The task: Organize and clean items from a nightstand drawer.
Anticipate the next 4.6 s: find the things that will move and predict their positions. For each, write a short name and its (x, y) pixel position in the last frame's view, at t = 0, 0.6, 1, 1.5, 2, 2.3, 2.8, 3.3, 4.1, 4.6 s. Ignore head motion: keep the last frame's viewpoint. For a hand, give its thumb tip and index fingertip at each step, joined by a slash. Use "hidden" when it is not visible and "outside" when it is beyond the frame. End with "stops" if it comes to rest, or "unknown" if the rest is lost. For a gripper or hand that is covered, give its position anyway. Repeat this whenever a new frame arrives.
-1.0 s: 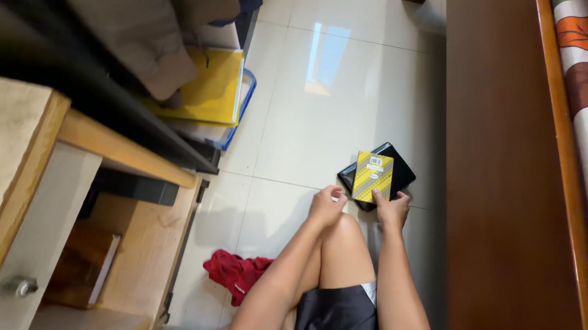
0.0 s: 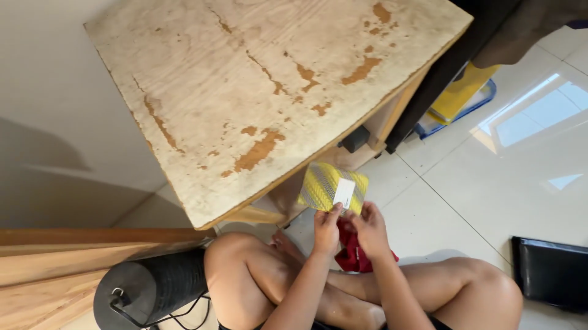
yellow patterned notebook: (333, 189) (306, 175) (292, 168) (401, 158) (562, 232) (550, 234) (542, 218) (335, 190) hidden hidden
black flat case: (553, 273) (553, 273) (553, 273) (553, 273) (553, 273) (559, 244) (535, 210) (332, 187) hidden hidden
red cloth: (355, 249) (355, 249) (355, 249) (355, 249) (355, 249) (355, 249) (355, 249) (355, 249) (355, 249) (340, 238)
left hand: (338, 207)/(339, 200) (299, 181)/(299, 177) (301, 172)/(308, 173) (407, 184)/(413, 185) (544, 242)/(534, 245) (547, 220)/(530, 198) (518, 226)/(495, 193) (328, 223)/(309, 207) (306, 208)/(303, 194) (330, 224)/(326, 216)
right hand: (347, 214)/(351, 208) (308, 155)/(311, 141) (335, 182)/(334, 170) (550, 250)/(551, 251) (559, 262)/(548, 269) (530, 249)/(553, 277) (544, 234)/(582, 226) (357, 199)/(366, 167) (281, 151)/(282, 137) (330, 238)/(341, 210)

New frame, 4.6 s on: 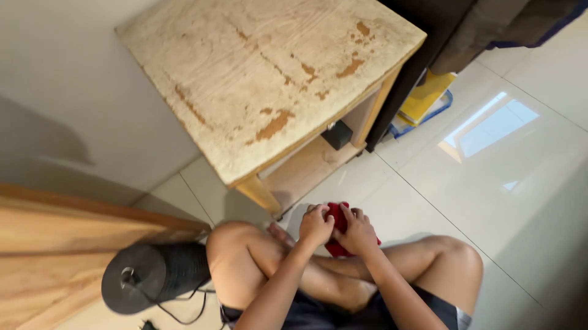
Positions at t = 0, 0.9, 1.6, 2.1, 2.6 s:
red cloth: (339, 229) (435, 143) outside outside outside
left hand: (330, 215)/(327, 209) (434, 145)/(418, 116) (538, 133)/(539, 104) outside outside
right hand: (332, 228)/(340, 203) (458, 149)/(461, 111) outside outside outside

